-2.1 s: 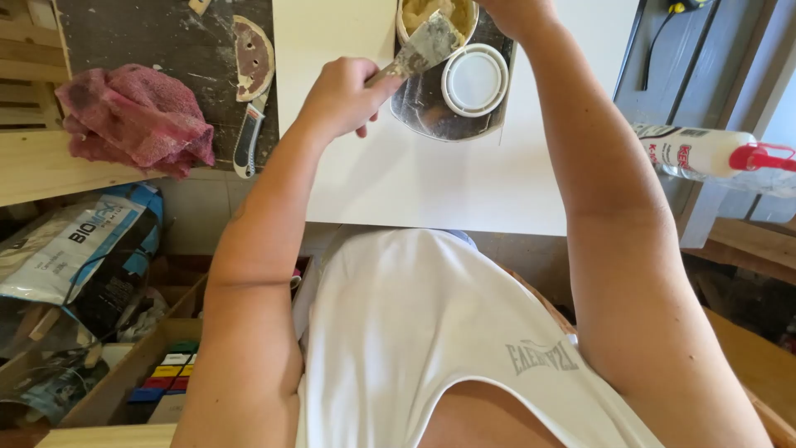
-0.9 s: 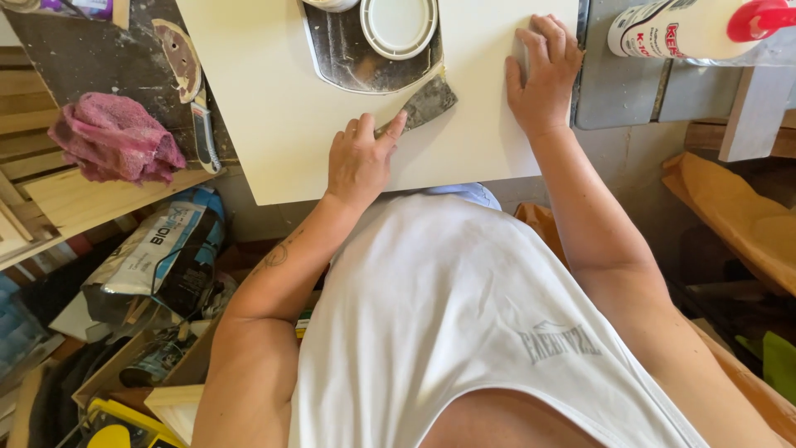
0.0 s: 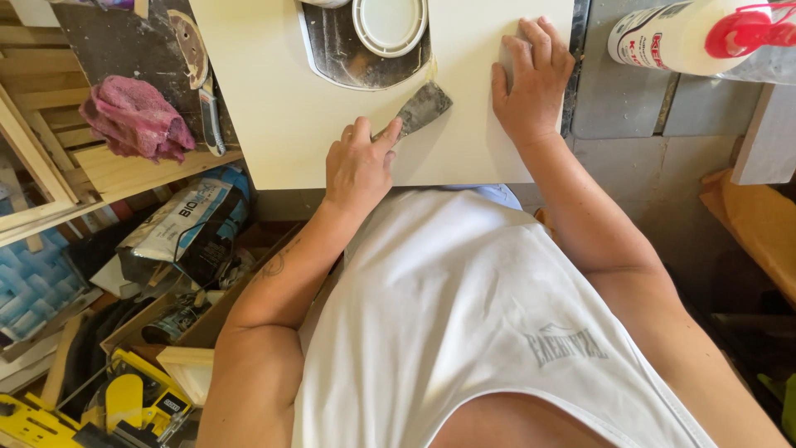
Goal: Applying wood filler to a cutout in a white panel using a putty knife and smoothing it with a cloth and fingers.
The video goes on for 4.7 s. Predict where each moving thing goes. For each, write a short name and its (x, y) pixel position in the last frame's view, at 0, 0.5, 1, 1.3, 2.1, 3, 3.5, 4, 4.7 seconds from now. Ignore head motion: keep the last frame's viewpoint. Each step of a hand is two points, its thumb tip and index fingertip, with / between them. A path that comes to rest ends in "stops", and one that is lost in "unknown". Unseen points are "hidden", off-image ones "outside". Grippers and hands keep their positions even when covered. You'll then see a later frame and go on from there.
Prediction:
metal putty knife: (409, 116) (411, 116) (398, 103) (394, 93) (395, 74) (401, 70) (377, 87) (322, 138) (331, 135)
left hand: (387, 151)/(398, 121) (386, 152)/(401, 122) (363, 122)/(385, 103) (351, 100)/(382, 87) (343, 87)/(386, 69) (349, 86)/(393, 71) (334, 113)/(370, 83) (320, 176)/(315, 147) (331, 168)/(325, 143)

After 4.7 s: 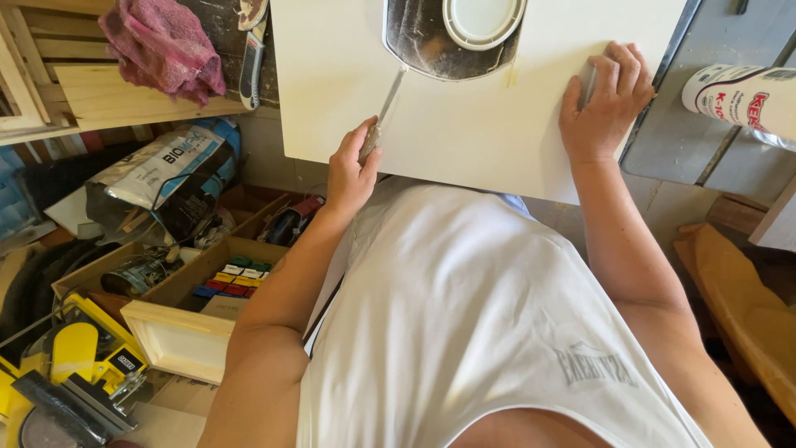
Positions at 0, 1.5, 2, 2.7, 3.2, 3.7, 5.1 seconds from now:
metal putty knife: (383, 113) (411, 125) (412, 113) (402, 103) (418, 102) (399, 94) (412, 73)
left hand: (375, 147)/(374, 120) (392, 159)/(396, 128) (377, 138)/(397, 111) (368, 119)/(391, 95) (380, 117)/(406, 97) (364, 104)/(390, 86) (371, 63)/(399, 54)
right hand: (583, 78)/(590, 64) (543, 84)/(576, 62) (543, 81)/(575, 61) (543, 81)/(574, 61) stops

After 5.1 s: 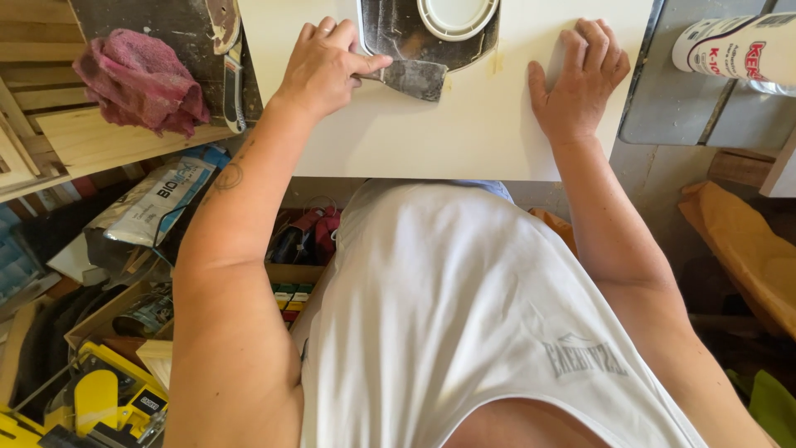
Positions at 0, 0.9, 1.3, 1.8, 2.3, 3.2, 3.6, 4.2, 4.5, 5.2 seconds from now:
metal putty knife: (402, 76) (390, 69) (402, 74) (402, 79) (405, 78) (407, 71) (394, 63) (388, 59) (452, 65) (356, 70)
left hand: (358, 72)/(386, 59) (343, 52)/(382, 47) (353, 57)/(395, 53) (349, 74)/(392, 62) (359, 81)/(396, 66) (350, 76)/(398, 57) (336, 71)/(384, 49) (337, 65)/(382, 46) (406, 78)/(434, 57) (323, 78)/(345, 60)

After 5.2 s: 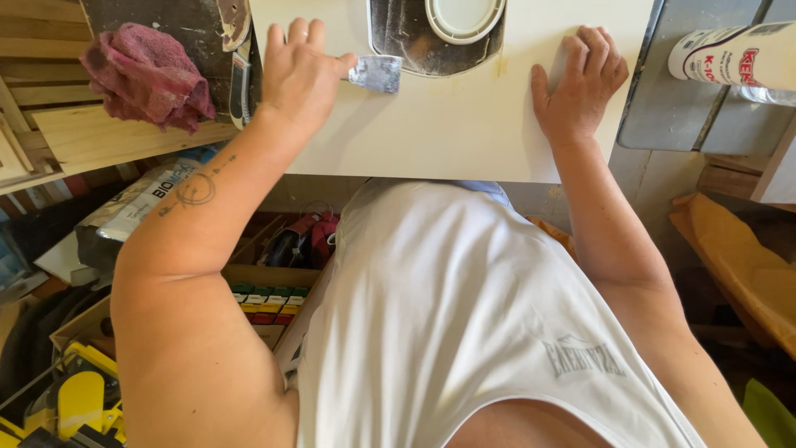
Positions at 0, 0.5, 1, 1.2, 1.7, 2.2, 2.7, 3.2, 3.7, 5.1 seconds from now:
metal putty knife: (362, 71) (352, 72) (340, 60) (325, 61) (342, 28) (374, 36) (343, 64) (360, 87) (368, 99) (335, 52)
left hand: (330, 77)/(352, 61) (308, 76)/(342, 60) (292, 65)/(326, 46) (291, 72)/(312, 47) (314, 47)/(318, 36) (354, 38)/(332, 42) (324, 79)/(322, 70) (336, 115)/(343, 89) (343, 117)/(350, 94) (314, 63)/(310, 66)

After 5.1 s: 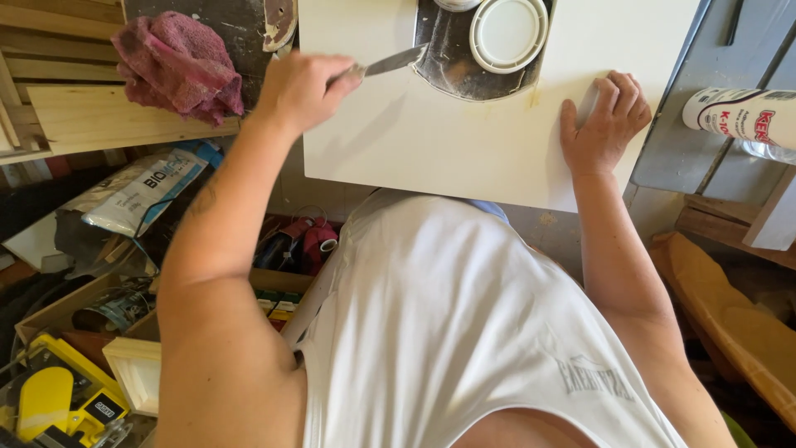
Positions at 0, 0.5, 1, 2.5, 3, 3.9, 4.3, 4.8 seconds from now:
metal putty knife: (379, 66) (391, 106) (370, 40) (346, 70) stops
white tub of wood filler: (456, 3) (456, 3) (456, 3) (456, 3) (456, 3) outside stops
left hand: (359, 74)/(352, 76) (372, 129)/(373, 105) (343, 73)/(344, 61) (334, 110)/(344, 101) stops
right hand: (571, 100)/(595, 86) (573, 101)/(596, 88) (551, 96)/(565, 83) (425, 95)/(434, 81) (413, 124)/(411, 87) (406, 28)/outside (408, 32)/outside (407, 51)/outside

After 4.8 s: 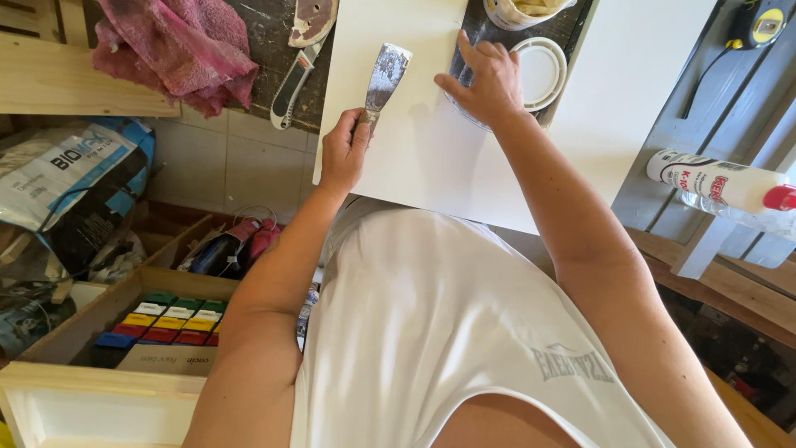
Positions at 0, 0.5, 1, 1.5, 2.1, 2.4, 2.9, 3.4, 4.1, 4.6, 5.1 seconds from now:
right hand: (438, 74)/(464, 30) (435, 74)/(467, 30) (435, 74)/(458, 25) (439, 66)/(463, 21) (439, 60)/(465, 17) (437, 68)/(459, 34) (439, 66)/(461, 31) (436, 93)/(455, 51) (444, 131)/(447, 104) (445, 126)/(453, 102) (431, 124)/(446, 90)

